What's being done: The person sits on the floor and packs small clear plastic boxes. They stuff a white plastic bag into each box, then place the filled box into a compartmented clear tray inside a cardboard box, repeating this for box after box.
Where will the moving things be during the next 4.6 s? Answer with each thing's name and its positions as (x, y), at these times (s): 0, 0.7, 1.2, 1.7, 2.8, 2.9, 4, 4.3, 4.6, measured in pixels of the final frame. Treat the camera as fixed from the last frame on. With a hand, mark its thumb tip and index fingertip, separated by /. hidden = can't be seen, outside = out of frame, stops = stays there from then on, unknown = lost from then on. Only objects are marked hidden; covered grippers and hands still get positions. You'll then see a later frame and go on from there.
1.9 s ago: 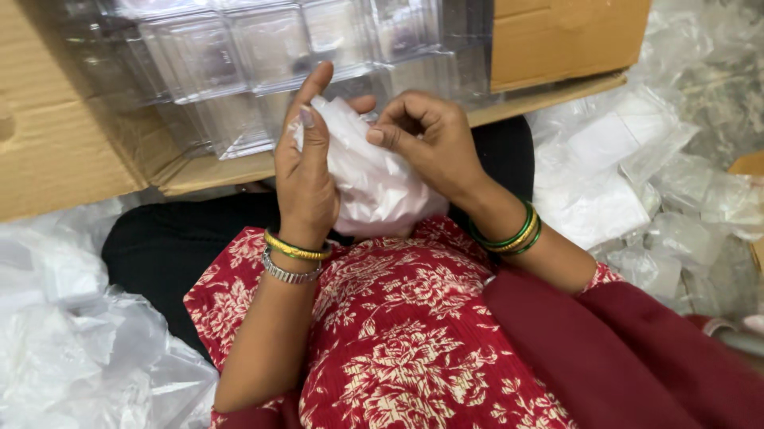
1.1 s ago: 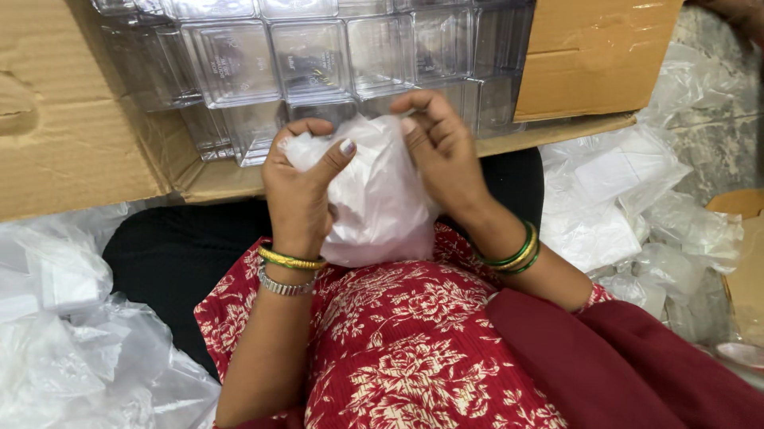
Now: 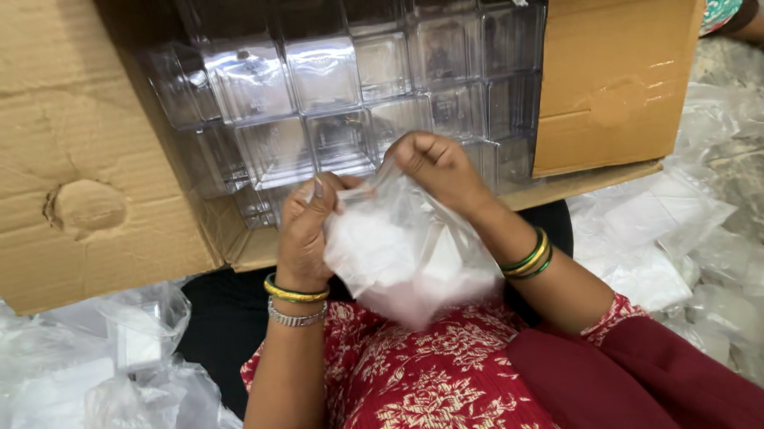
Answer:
bunch of white plastic bags: (380, 250) (342, 159) (407, 212) (442, 282) (450, 269) (444, 274) (318, 191) (274, 146) (274, 152)
thin translucent plastic bag: (418, 248) (350, 109) (436, 181) (510, 294) hidden hidden hidden hidden hidden
small clear plastic box: hidden (319, 58) (422, 135) (499, 259) hidden hidden hidden hidden hidden
thin translucent plastic bag: hidden hidden hidden hidden hidden hidden (352, 148) (290, 68) (277, 58)
left hand: (318, 187)/(338, 212) (285, 51)/(272, 46) (381, 126)/(385, 124) (448, 197)/(449, 200) (449, 219)/(439, 197) (444, 225)/(434, 201) (268, 101)/(263, 125) (199, 13)/outside outside
right hand: (404, 146)/(398, 161) (349, 49)/(337, 31) (435, 116)/(413, 96) (538, 222)/(531, 222) (519, 206)/(518, 195) (459, 247)/(465, 222) (333, 60)/(343, 32) outside outside

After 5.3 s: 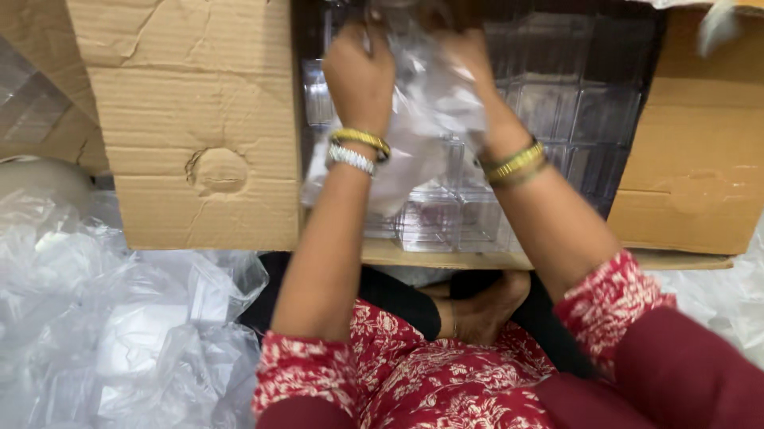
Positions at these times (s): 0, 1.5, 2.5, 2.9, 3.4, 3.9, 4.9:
bunch of white plastic bags: (376, 167) (453, 342) (426, 325) (450, 318) (492, 333) (480, 340) (494, 307)
thin translucent plastic bag: (436, 83) (369, 327) (416, 305) (492, 197) (535, 217) (566, 346) hidden
small clear plastic box: (412, 36) (491, 261) (481, 258) (503, 236) (526, 265) (585, 324) hidden
left hand: (377, 16)/(375, 36) (474, 264)/(470, 235) (453, 270)/(451, 251) (466, 239)/(460, 242) (491, 248)/(492, 263) (496, 266)/(492, 262) (494, 241)/(484, 246)
right hand: (417, 27)/outside (516, 302)/(537, 222) (538, 262)/(518, 276) (544, 228)/(538, 216) (565, 250)/(544, 226) (609, 317)/(588, 310) (716, 236)/outside

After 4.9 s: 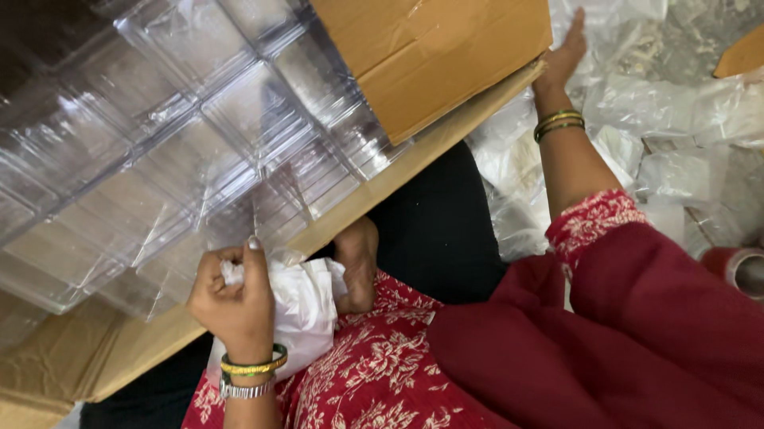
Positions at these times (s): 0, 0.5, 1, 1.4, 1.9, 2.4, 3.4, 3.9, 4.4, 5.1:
bunch of white plastic bags: (298, 310) (288, 321) (281, 324) (284, 372) (228, 379) (219, 403) (86, 304) (262, 353) (296, 321) (275, 363)
thin translucent plastic bag: hidden hidden hidden hidden (242, 348) (256, 372) (32, 248) (321, 285) (559, 130) hidden
small clear plastic box: hidden hidden hidden hidden hidden hidden outside (293, 269) hidden hidden
left hand: (251, 243)/(249, 254) (274, 268)/(252, 248) (232, 275)/(224, 257) (236, 311)/(212, 288) (184, 337)/(162, 342) (103, 359)/(130, 349) outside (188, 268)/(197, 256) (193, 251)/(220, 246) (184, 294)/(206, 307)
right hand: (532, 11)/outside (468, 109)/(519, 67) (567, 26)/(570, 10) (274, 293)/(269, 269) (217, 286)/(213, 282) (167, 264)/(194, 281) outside (289, 260)/(271, 249) (602, 88)/(593, 91) (238, 319)/(236, 300)

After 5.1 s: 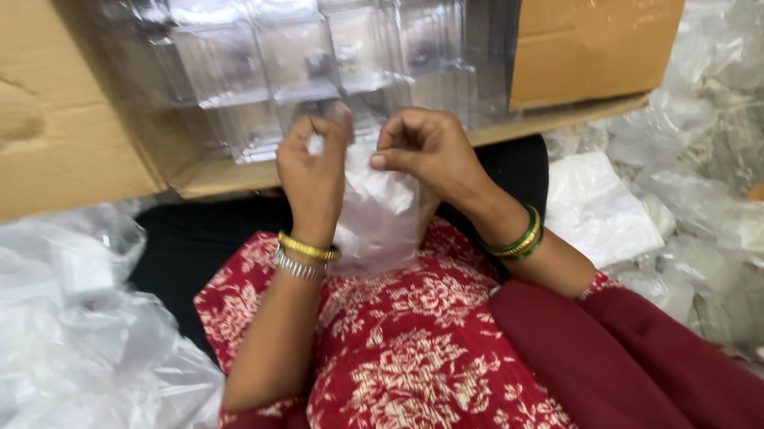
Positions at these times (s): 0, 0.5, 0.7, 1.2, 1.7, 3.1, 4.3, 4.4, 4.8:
bunch of white plastic bags: (376, 212) (339, 215) (322, 208) (279, 174) (296, 179) (366, 202) (294, 222) (290, 232) (238, 166)
thin translucent plastic bag: hidden (372, 196) (358, 206) (294, 76) (315, 82) hidden hidden hidden hidden
small clear plastic box: hidden hidden hidden (270, 48) (294, 55) hidden hidden hidden hidden
thin translucent plastic bag: hidden hidden hidden hidden hidden hidden (301, 178) (299, 172) (222, 95)
left hand: (343, 119)/(344, 143) (300, 138)/(300, 148) (271, 113)/(288, 140) (238, 52)/(224, 45) (248, 45)/(252, 53) (354, 85)/(358, 110) (229, 137)/(256, 157) (229, 138)/(261, 158) (172, 75)/(169, 85)
right hand: (376, 156)/(379, 143) (359, 112)/(354, 125) (361, 86)/(354, 94) (296, 36)/(284, 1) (342, 44)/(314, 9) (721, 123)/(724, 114) (311, 120)/(310, 127) (306, 93)/(299, 105) (244, 36)/(242, 6)

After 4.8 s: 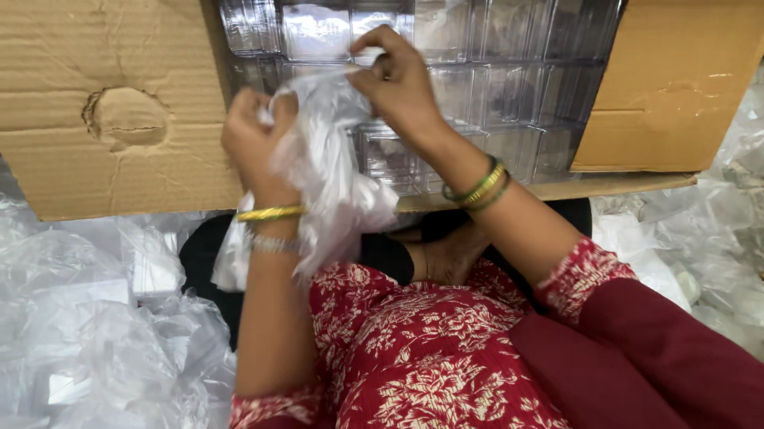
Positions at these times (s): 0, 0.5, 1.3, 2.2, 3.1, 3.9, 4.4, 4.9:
bunch of white plastic bags: (325, 197) (330, 208) (421, 263) (492, 269) (435, 271) (452, 268) (438, 205) (460, 236)
thin translucent plastic bag: (325, 131) (330, 142) (429, 177) (685, 220) hidden hidden hidden hidden
small clear plastic box: hidden (317, 103) (443, 154) (690, 224) hidden hidden hidden hidden
thin translucent plastic bag: hidden hidden hidden hidden (457, 232) (492, 191) (459, 141) (513, 175)
small clear plastic box: hidden hidden hidden hidden hidden hidden (449, 94) (492, 138)
left hand: (287, 108)/(279, 116) (289, 90)/(263, 81) (393, 168)/(394, 159) (515, 189)/(503, 193) (457, 193)/(444, 187) (441, 180)/(440, 195) (425, 106)/(419, 91) (451, 132)/(452, 135)
right hand: (357, 82)/(361, 56) (358, 103)/(335, 82) (498, 135)/(457, 115) (752, 234)/(743, 231) (473, 192)/(468, 182) (553, 140)/(544, 147) (484, 94)/(473, 63) (525, 121)/(524, 88)

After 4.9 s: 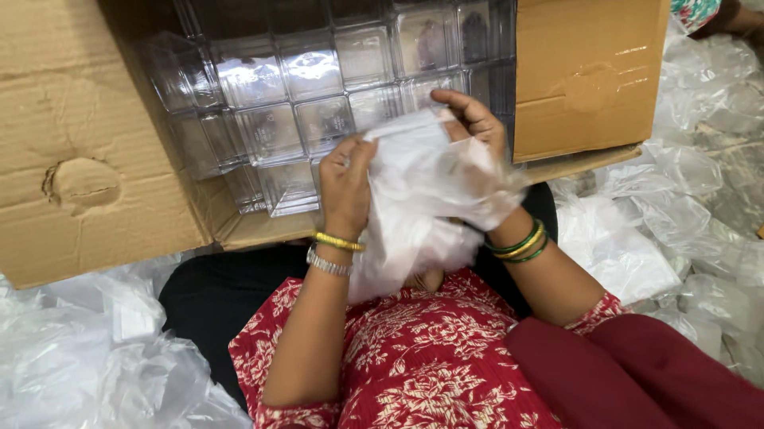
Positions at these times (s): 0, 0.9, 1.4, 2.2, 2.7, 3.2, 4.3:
bunch of white plastic bags: (400, 238) (420, 259) (434, 255) (383, 286) (346, 246) (338, 255) (397, 244)
thin translucent plastic bag: (439, 173) (653, 193) hidden hidden hidden hidden hidden
small clear plastic box: (412, 143) (656, 196) hidden hidden hidden hidden hidden
thin translucent plastic bag: hidden hidden hidden (393, 266) (348, 208) (342, 212) (613, 226)
small clear plastic box: hidden hidden hidden (338, 180) (338, 180) (335, 186) (635, 223)
left hand: (371, 144)/(375, 146) (409, 171)/(403, 171) (427, 171)/(410, 193) (364, 226)/(367, 229) (314, 188)/(308, 195) (310, 180)/(306, 192) (388, 161)/(384, 174)
right hand: (439, 123)/(433, 93) (694, 204)/(697, 200) (497, 198)/(489, 190) (418, 222)/(420, 238) (373, 171)/(367, 142) (376, 181)/(359, 156) (694, 221)/(676, 228)

